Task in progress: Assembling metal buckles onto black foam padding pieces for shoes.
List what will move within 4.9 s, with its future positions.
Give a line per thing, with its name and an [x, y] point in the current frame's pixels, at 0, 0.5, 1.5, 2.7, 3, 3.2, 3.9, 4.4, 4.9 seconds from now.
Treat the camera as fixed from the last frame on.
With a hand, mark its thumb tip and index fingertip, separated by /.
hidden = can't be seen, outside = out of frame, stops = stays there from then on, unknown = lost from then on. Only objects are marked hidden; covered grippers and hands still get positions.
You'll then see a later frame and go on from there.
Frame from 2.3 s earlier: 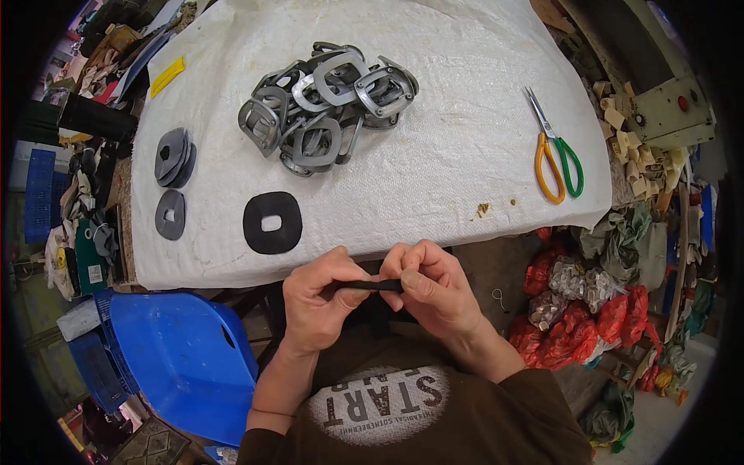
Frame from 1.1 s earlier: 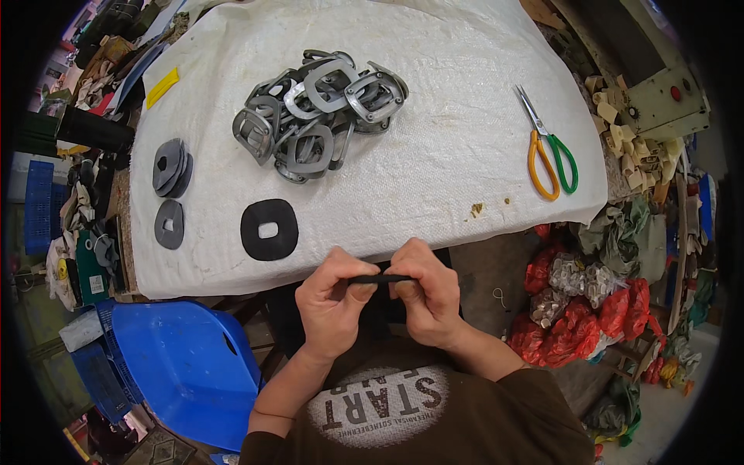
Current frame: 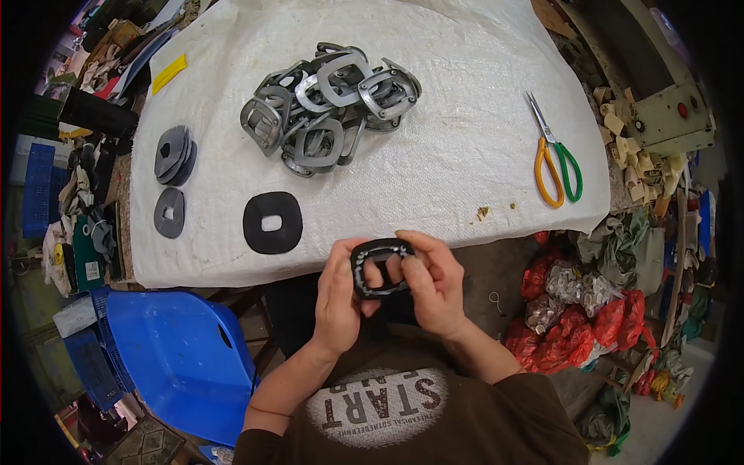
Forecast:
black foam-covered buckle: [382, 267] [387, 273] [393, 279] [367, 266] [365, 265] [371, 268] [382, 282] [378, 273] [349, 291]
left hand: [355, 264]/[367, 241] [365, 262]/[377, 275] [379, 260]/[384, 289] [347, 241]/[359, 265] [338, 245]/[358, 265] [339, 248]/[361, 265] [361, 259]/[376, 275] [371, 276]/[378, 259] [337, 273]/[348, 273]
right hand: [405, 264]/[401, 234] [413, 257]/[403, 264] [407, 265]/[403, 271] [390, 275]/[381, 248] [378, 287]/[384, 236] [372, 290]/[381, 240] [399, 255]/[387, 247] [407, 249]/[388, 245] [383, 258]/[370, 256]

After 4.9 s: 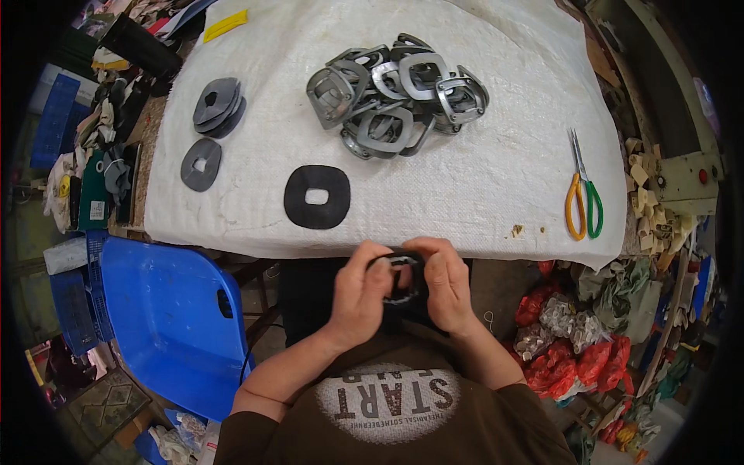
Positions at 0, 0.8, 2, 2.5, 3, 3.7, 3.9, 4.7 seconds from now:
black foam-covered buckle: [398, 278] [226, 311] stops
black foam pad: [316, 196] [323, 195] [386, 198] stops
silver metal buckle: [418, 135] [418, 135] [464, 187] [460, 195] [386, 202] stops
left hand: [381, 259]/[387, 262] [206, 308]/[196, 296] [388, 242]/[407, 214] [348, 232]/[357, 215] [349, 234]/[355, 220] unknown
right hand: [427, 253]/[411, 249] [342, 220]/[335, 205] [476, 212]/[481, 201] [457, 229]/[476, 189] [402, 236]/[403, 194] [398, 235]/[399, 193] stops

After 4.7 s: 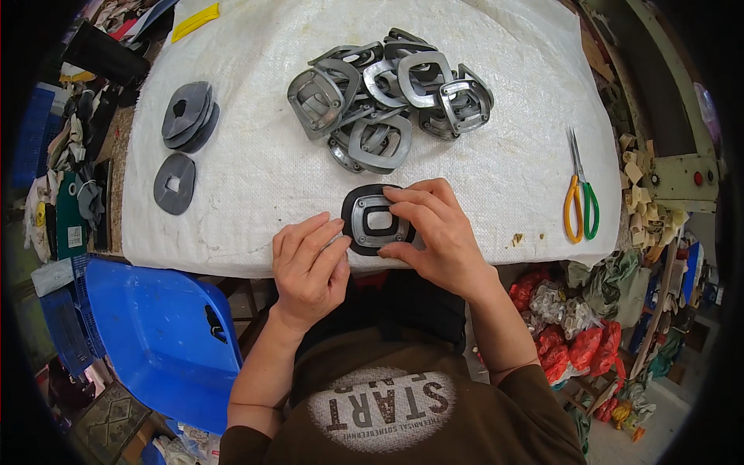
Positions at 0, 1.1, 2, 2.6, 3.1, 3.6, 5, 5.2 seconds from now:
black foam pad: [377, 219] [377, 219] [377, 219] [377, 219] [377, 219] [377, 219] [406, 280] [408, 283]
silver metal buckle: [379, 221] [386, 218] [380, 221] [380, 221] [381, 221] [380, 221] [406, 283] [408, 286]
left hand: [337, 251]/[343, 240] [343, 267]/[355, 252] [344, 269]/[355, 252] unknown
right hand: [391, 250]/[396, 210] [398, 250]/[410, 205] [393, 250]/[399, 211] [394, 250]/[398, 214] [394, 249]/[398, 209] [394, 252]/[398, 209] [431, 276]/[433, 242] [436, 277]/[434, 239]

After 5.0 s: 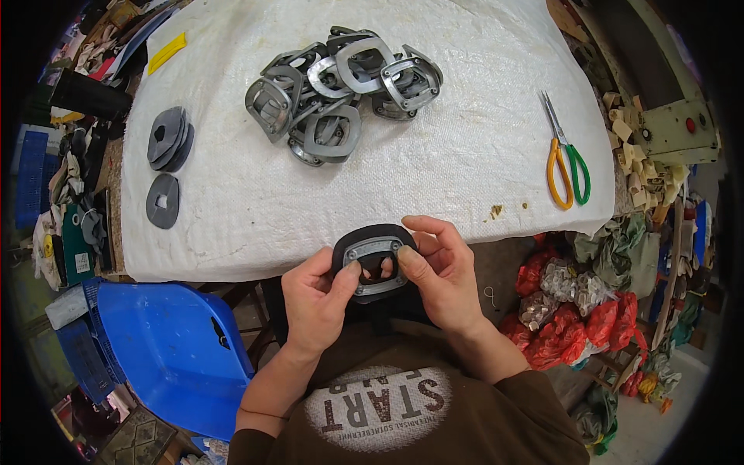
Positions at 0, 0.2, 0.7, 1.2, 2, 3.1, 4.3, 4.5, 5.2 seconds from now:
black foam pad: [374, 263] [375, 265] [379, 274] [382, 279] [375, 275] [372, 270] [384, 277] [386, 276] [360, 269]
silver metal buckle: [375, 266] [376, 269] [379, 277] [382, 282] [376, 278] [374, 272] [384, 280] [386, 279] [362, 270]
left hand: [356, 265]/[365, 261] [353, 265]/[364, 262] [355, 270]/[366, 264] [359, 271]/[371, 267] [356, 274]/[364, 269] [355, 269]/[357, 263] [363, 275]/[365, 272] [366, 272]/[366, 270] [337, 258]/[340, 257]
right hand: [401, 256]/[402, 222] [405, 257]/[403, 220] [417, 252]/[392, 224] [425, 238]/[381, 222] [419, 270]/[409, 225] [390, 283]/[402, 219] [389, 274]/[396, 221] [395, 271]/[408, 219] [578, 175]/[585, 150]

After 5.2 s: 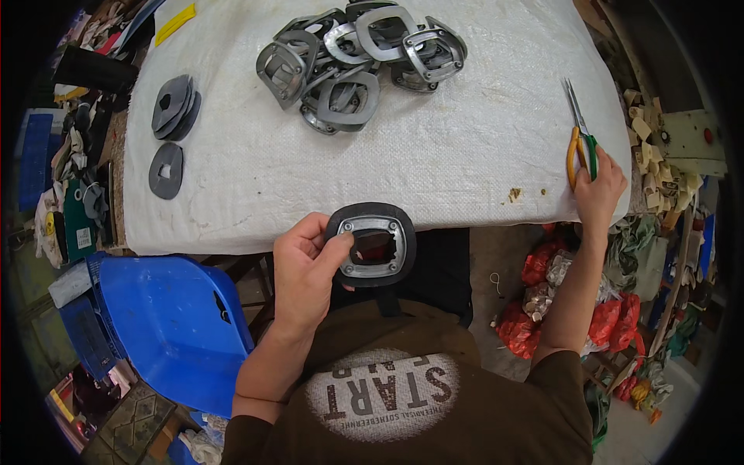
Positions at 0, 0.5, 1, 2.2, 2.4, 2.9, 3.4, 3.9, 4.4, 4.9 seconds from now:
black foam pad: [371, 245] [356, 243] [365, 249] [369, 239] [372, 233] [380, 236] [383, 238] [383, 236] [380, 232] [403, 244]
silver metal buckle: [372, 246] [358, 245] [367, 252] [369, 243] [372, 235] [382, 240] [384, 241] [383, 238] [382, 236] [403, 246]
yellow and green scissors: [582, 136] [563, 215] [474, 270] [484, 271] [459, 284] [451, 284] [453, 283] [461, 281] [576, 142] [577, 143]
left hand: [346, 233]/[350, 232] [336, 231]/[337, 233] [350, 244]/[348, 244] [349, 238]/[349, 236] [350, 228]/[353, 220] [358, 231]/[360, 221] [360, 233]/[362, 221] [359, 230]/[362, 221] [356, 223]/[359, 216] [383, 238]/[380, 238]
right hand: [596, 167]/[605, 142] [536, 224]/[566, 160] [507, 287]/[483, 233] [500, 299]/[500, 233] [464, 319]/[468, 263] [452, 319]/[457, 270] [449, 318]/[456, 272] [464, 316]/[468, 262] [572, 171]/[582, 143] [407, 237]/[412, 201]

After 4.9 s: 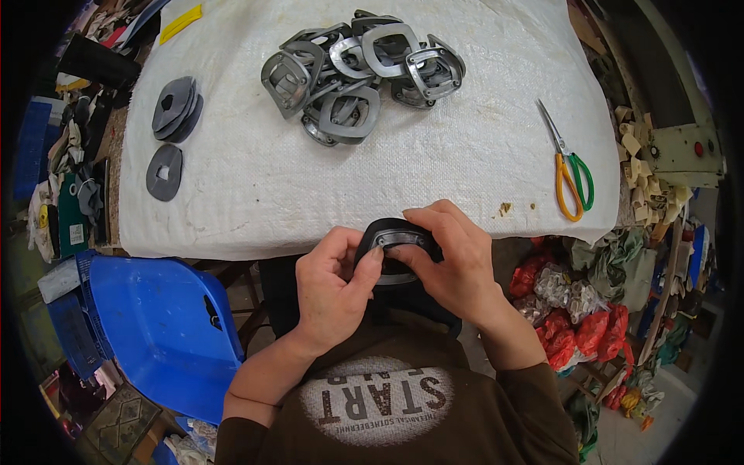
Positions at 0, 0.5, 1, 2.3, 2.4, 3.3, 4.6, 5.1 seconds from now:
left hand: [379, 248]/[375, 249] [381, 253]/[375, 258] [375, 252]/[369, 251] [384, 248]/[387, 246] [383, 247]/[388, 246] [379, 252]/[397, 233] [379, 266]/[385, 224] [366, 269]/[385, 213]
right hand: [402, 248]/[407, 214] [401, 243]/[404, 212] [404, 246]/[415, 212] [407, 256]/[416, 219] [406, 258]/[414, 220] [416, 259]/[424, 214] [423, 248]/[443, 192] [423, 248]/[446, 194]

